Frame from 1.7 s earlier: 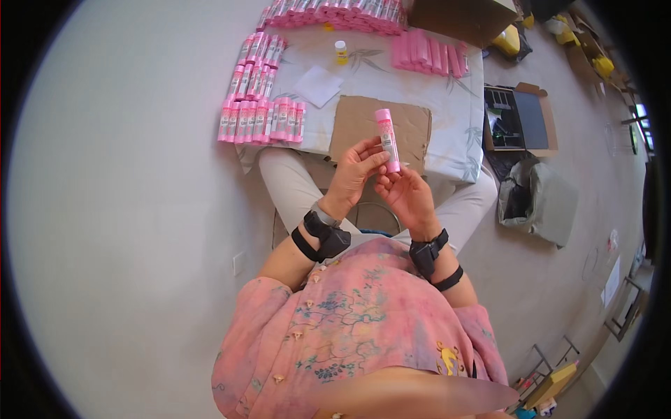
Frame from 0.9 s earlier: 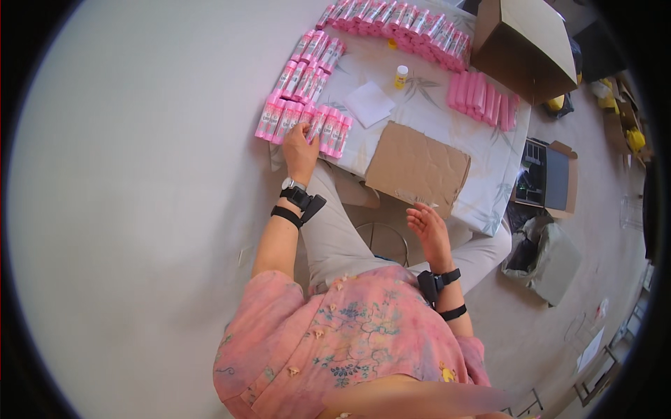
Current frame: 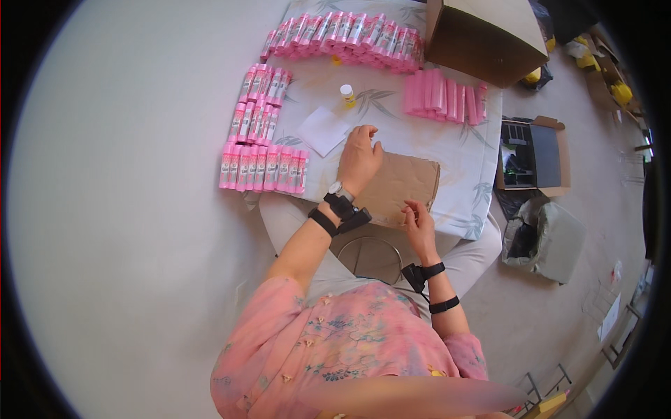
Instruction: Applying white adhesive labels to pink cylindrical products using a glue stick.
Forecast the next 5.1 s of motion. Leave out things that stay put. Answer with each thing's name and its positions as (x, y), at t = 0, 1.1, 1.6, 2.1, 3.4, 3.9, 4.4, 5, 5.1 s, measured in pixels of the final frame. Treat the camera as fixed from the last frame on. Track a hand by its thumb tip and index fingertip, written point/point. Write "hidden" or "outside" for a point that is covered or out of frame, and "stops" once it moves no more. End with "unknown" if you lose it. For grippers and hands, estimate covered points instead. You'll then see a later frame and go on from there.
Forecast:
stack of white paper labels: (322, 130) (321, 124) (313, 115) (389, 176) (391, 184) (390, 194) (410, 234) (413, 251) (414, 251)
left hand: (377, 145)/(375, 133) (330, 147)/(325, 132) (310, 124)/(309, 125) (377, 194)/(377, 182) (376, 184)/(378, 173) (372, 185)/(374, 179) (392, 226)/(399, 218) (399, 235)/(403, 227) (399, 235)/(401, 227)
right hand: (407, 210)/(405, 203) (407, 215)/(406, 208) (404, 219)/(403, 211) (396, 192)/(388, 183) (404, 191)/(411, 175) (404, 196)/(407, 187) (421, 236)/(421, 223) (425, 257)/(417, 248) (426, 258)/(418, 247)

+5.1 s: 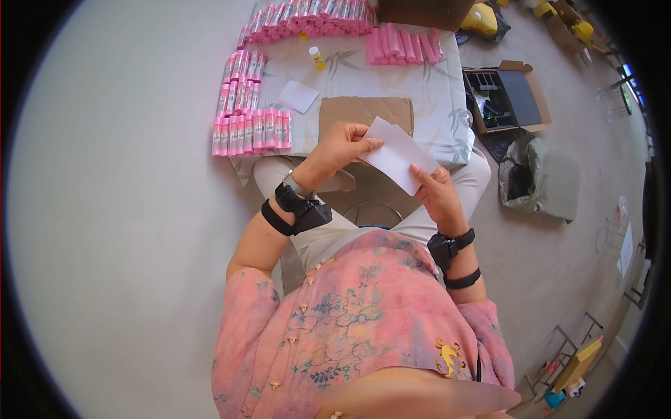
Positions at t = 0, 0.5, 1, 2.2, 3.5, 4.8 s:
a few white paper labels: hidden (372, 133) (371, 132) (289, 87) stops
left hand: (381, 140)/(383, 141) (375, 130)/(379, 142) (373, 127)/(381, 140) (377, 139)/(378, 137) (387, 138)/(386, 137) (378, 131)/(396, 142)

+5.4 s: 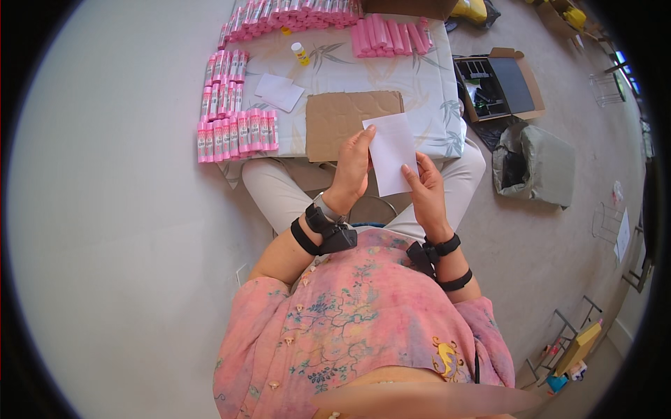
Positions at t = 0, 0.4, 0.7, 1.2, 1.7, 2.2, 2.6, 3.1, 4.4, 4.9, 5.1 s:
stack of white paper labels: (392, 154) (391, 154) (389, 153) (390, 153) (390, 152) (392, 151) (398, 144) (392, 141) (374, 126) stops
left hand: (371, 128)/(386, 131) (368, 125)/(384, 130) (367, 124)/(384, 128) (375, 127)/(389, 130) (380, 129)/(386, 129) (379, 126)/(386, 125) (384, 135)/(393, 138) (378, 135)/(385, 135) (367, 124)/(357, 119) (371, 128)/(360, 120) (370, 129)/(360, 118)
right hand: (404, 167)/(403, 151) (403, 168)/(402, 150) (403, 168)/(403, 150) (402, 168)/(402, 150) (401, 168)/(403, 150) (402, 168)/(404, 148) (404, 162)/(409, 145) (408, 144)/(405, 130) (387, 124)/(389, 120) (388, 126)/(392, 118) (388, 126)/(392, 115)

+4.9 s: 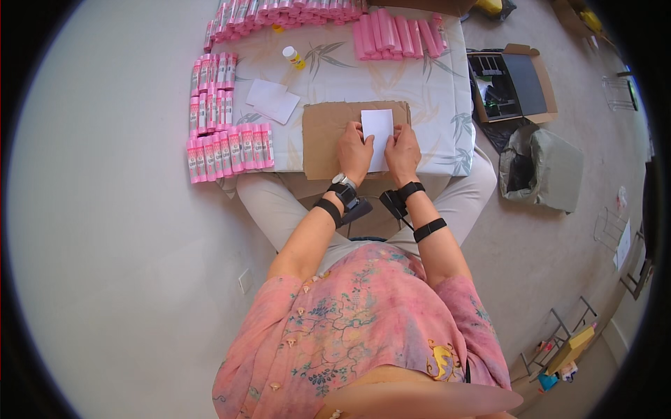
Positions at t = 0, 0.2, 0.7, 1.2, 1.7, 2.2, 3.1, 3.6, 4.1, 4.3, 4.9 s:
yellow glue stick: (294, 58) (294, 58) (294, 58) (294, 58) (294, 58) (294, 58) (293, 57) (351, 111) (381, 124) (386, 125) (398, 126)
left hand: (373, 139)/(362, 130) (373, 140)/(361, 128) (371, 140)/(360, 124) (371, 140)/(360, 123) (370, 139)/(359, 123) (370, 138)/(358, 123) (305, 63)/(292, 58) (350, 118)/(343, 106) (381, 131)/(376, 118) (383, 131)/(378, 117) (389, 133)/(385, 121)
right hand: (393, 137)/(398, 128) (392, 137)/(397, 125) (391, 139)/(396, 123) (389, 139)/(394, 121) (384, 155)/(381, 143) (384, 160)/(381, 144) (384, 160)/(381, 145) (385, 161)/(382, 144) (383, 163)/(380, 145) stops

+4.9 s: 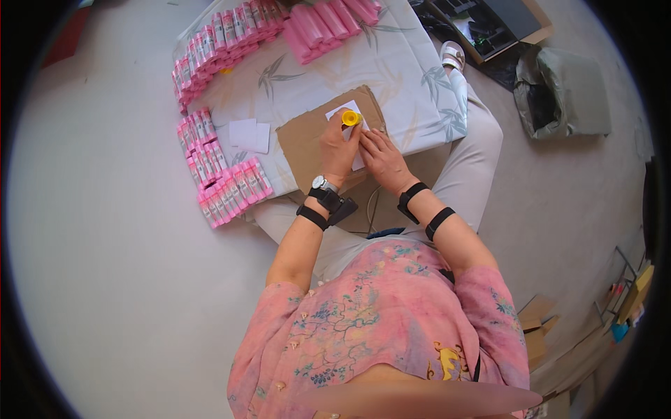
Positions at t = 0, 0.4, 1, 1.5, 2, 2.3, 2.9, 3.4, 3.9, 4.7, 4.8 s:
yellow glue stick: (352, 119) (343, 108) (351, 122) (347, 109) (344, 124) (347, 125) (336, 118) (329, 102) (337, 119) (328, 105) (320, 105)
left hand: (360, 124)/(351, 114) (354, 114)/(343, 103) (360, 128)/(350, 118) (357, 116)/(346, 104) (356, 129)/(345, 120) (357, 129)/(345, 118) (348, 124)/(337, 114) (342, 106)/(329, 97) (348, 126)/(337, 114) (340, 110)/(327, 101) (334, 108)/(321, 98)

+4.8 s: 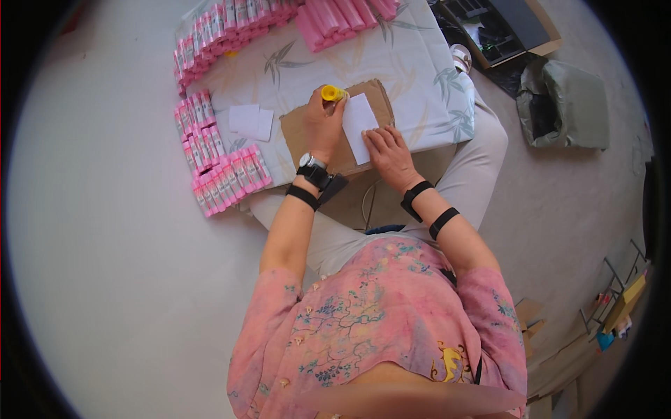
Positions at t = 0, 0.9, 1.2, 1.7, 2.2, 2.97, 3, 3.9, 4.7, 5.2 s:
yellow glue stick: (333, 94) (341, 116) (341, 114) (344, 129) (326, 110) (321, 111) (324, 116) (332, 117) (363, 115) (357, 119)
left hand: (346, 99)/(333, 87) (351, 122)/(339, 113) (350, 119)/(339, 108) (353, 133)/(341, 122) (338, 114)/(324, 107) (334, 117)/(321, 108) (335, 122)/(323, 112) (341, 120)/(330, 112) (371, 123)/(362, 110) (363, 125)/(356, 114)

